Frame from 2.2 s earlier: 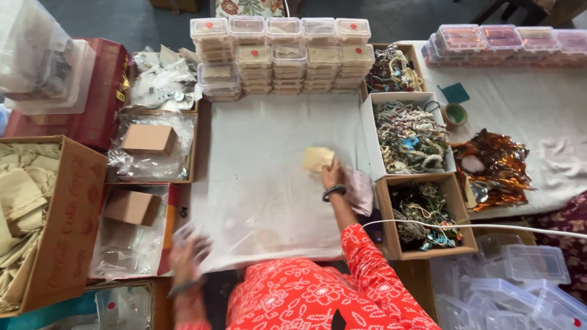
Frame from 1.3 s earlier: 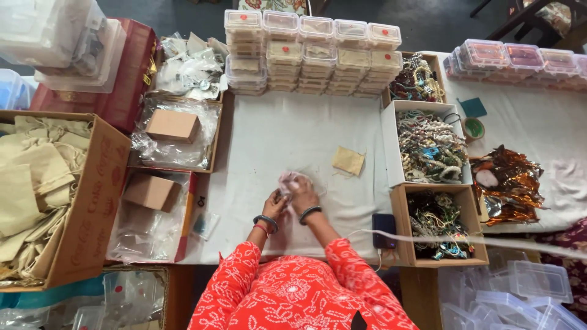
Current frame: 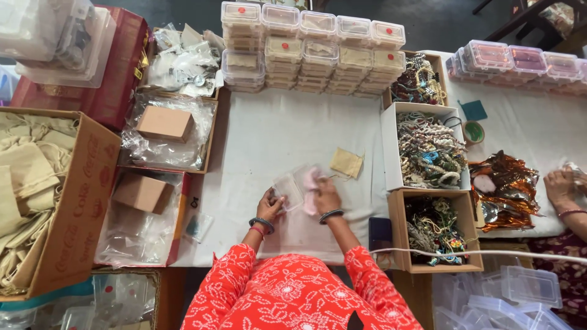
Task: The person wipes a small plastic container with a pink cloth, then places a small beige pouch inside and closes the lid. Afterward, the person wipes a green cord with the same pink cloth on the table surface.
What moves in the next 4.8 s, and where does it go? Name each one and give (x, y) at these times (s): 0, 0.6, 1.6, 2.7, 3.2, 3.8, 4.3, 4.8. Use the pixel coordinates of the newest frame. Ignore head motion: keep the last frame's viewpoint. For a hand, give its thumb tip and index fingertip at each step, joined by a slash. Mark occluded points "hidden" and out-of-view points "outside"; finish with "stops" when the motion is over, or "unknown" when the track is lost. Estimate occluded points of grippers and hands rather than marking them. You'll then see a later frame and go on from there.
small clear plastic container with red sticker: (293, 190) (292, 188) (283, 190) (300, 171) (281, 160) (272, 163) (294, 170) (307, 174)
pink cloth: (311, 190) (311, 193) (276, 208) (292, 189) (301, 205) (293, 214) (317, 183) (310, 198)
left hand: (283, 197)/(275, 186) (283, 197)/(274, 186) (262, 185)/(278, 188) (291, 171)/(294, 167) (259, 163)/(269, 160) (251, 169)/(265, 164) (279, 169)/(290, 170) (287, 170)/(290, 160)
right hand: (317, 190)/(313, 181) (315, 189)/(307, 186) (285, 216)/(272, 207) (294, 186)/(295, 172) (312, 191)/(303, 186) (308, 202)/(302, 193) (333, 171)/(319, 163) (322, 174)/(307, 171)

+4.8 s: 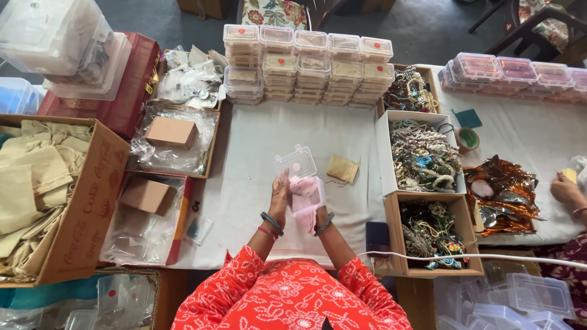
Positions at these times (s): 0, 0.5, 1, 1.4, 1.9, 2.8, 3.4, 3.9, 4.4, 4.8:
small clear plastic container with red sticker: (303, 180) (283, 178) (279, 180) (300, 184) (303, 188) (295, 183) (295, 199) (298, 199) stops
pink cloth: (305, 202) (309, 190) (297, 187) (317, 221) (310, 198) (292, 212) (332, 187) (295, 202) (293, 211) (308, 206)
left hand: (284, 177)/(288, 168) (269, 181)/(281, 179) (282, 186)/(287, 190) (286, 184)/(287, 193) (298, 199)/(302, 190) (285, 182)/(294, 183) (292, 221)/(292, 188) (291, 227)/(280, 195) (292, 221)/(283, 198) (297, 222)/(284, 197)
right hand: (316, 179)/(302, 177) (318, 192)/(311, 178) (301, 197)/(297, 182) (326, 204)/(320, 198) (321, 189)/(317, 176) (295, 205)/(288, 195) (351, 178)/(346, 173) (294, 208)/(298, 192) (293, 222)/(289, 202) (314, 215)/(307, 197)

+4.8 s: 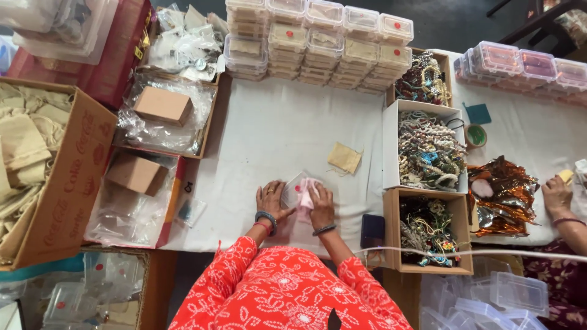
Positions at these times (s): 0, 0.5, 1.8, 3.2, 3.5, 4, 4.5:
small clear plastic container with red sticker: (299, 190) (296, 191) (300, 187) (293, 187) (286, 177) (295, 179) (287, 173)
pink cloth: (308, 194) (303, 185) (339, 179) (332, 179) (320, 192) (321, 186) (319, 197)
left hand: (295, 209)/(284, 182) (294, 210)/(283, 183) (284, 195)/(293, 174) (290, 196)/(287, 175) (280, 179)/(278, 173) (285, 175)/(291, 176) (279, 173)/(286, 176)
right hand: (313, 204)/(308, 185) (303, 188)/(298, 177) (330, 184)/(336, 175) (322, 179)/(320, 168) (310, 192)/(308, 175) (310, 187)/(313, 167) (312, 198)/(307, 181)

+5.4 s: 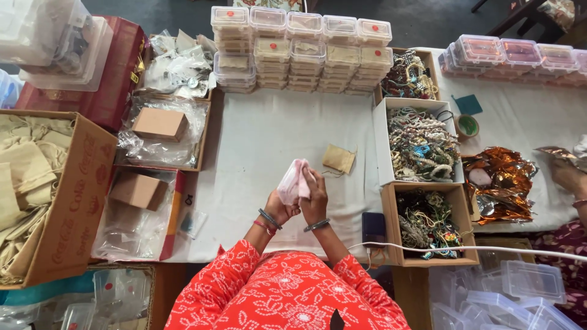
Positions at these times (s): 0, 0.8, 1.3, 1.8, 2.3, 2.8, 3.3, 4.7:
pink cloth: (295, 182) (337, 194) stops
small beige pouch: (338, 159) (338, 159) (338, 159) (338, 159) (336, 159) (335, 156) (299, 187) (294, 175)
left hand: (286, 182)/(300, 183) (288, 185)/(291, 197) (288, 197)/(276, 180) (276, 217)/(277, 181) (275, 209)/(270, 187) (277, 205)/(270, 188) (299, 191)/(302, 188) (280, 178)/(277, 171)
right hand: (304, 192)/(304, 168) (312, 195)/(320, 174) (304, 197)/(306, 189) (318, 176)/(316, 180) (337, 169)/(339, 166) (340, 157)/(346, 156) (309, 180)/(309, 171) (305, 176)/(307, 168)

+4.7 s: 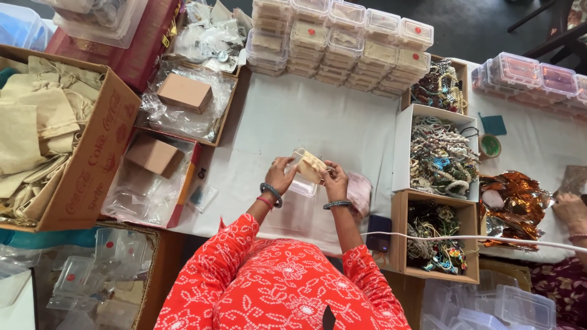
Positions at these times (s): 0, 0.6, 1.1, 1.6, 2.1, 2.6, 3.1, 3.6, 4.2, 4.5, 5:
small beige pouch: (311, 167) (297, 182) (296, 185) (295, 185) (293, 185) (298, 185) stops
left hand: (296, 167)/(293, 160) (283, 198)/(290, 178) (283, 201)/(293, 185) (285, 204)/(295, 184) (288, 203)/(299, 188) (280, 207)/(283, 199) (287, 196)/(290, 178) (287, 189)/(290, 175) (291, 199)/(289, 180) stops
right hand: (321, 170)/(324, 162) (305, 183)/(311, 176) (320, 188)/(323, 182) (307, 193)/(308, 187) (323, 164)/(326, 157) (307, 193)/(307, 184) (315, 198)/(317, 185) (310, 199)/(312, 197) (318, 199)/(318, 192) (314, 191)/(324, 179) (310, 193)/(318, 184)

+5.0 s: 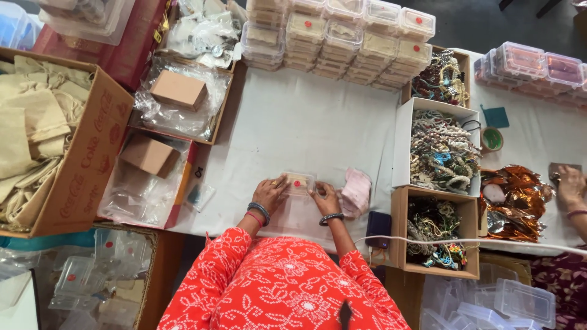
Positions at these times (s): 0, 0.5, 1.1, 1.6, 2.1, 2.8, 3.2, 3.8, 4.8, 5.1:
small clear plastic container with red sticker: (298, 184) (317, 167) (340, 144) (333, 146) (323, 134) (304, 103) (386, 79) (418, 48) (421, 40) (421, 40)
small beige pouch: (297, 184) (317, 166) (339, 144) (332, 146) (322, 134) (303, 102) (385, 77) (418, 48) (420, 39) (420, 39)
left hand: (285, 195)/(289, 181) (304, 176)/(307, 162) (309, 178)/(309, 161) (276, 170)/(266, 153) (271, 169)/(260, 151) (273, 172)/(261, 155) (273, 176)/(262, 156) (272, 177)/(262, 161) (276, 170)/(265, 152) (274, 169)/(263, 151)
right hand: (309, 191)/(317, 182) (323, 181)/(329, 171) (343, 196)/(355, 177) (333, 157)/(341, 131) (321, 149)/(335, 130) (305, 124)/(316, 98) (383, 103)/(401, 74) (417, 75)/(435, 44) (317, 185)/(329, 172) (303, 198)/(307, 189)

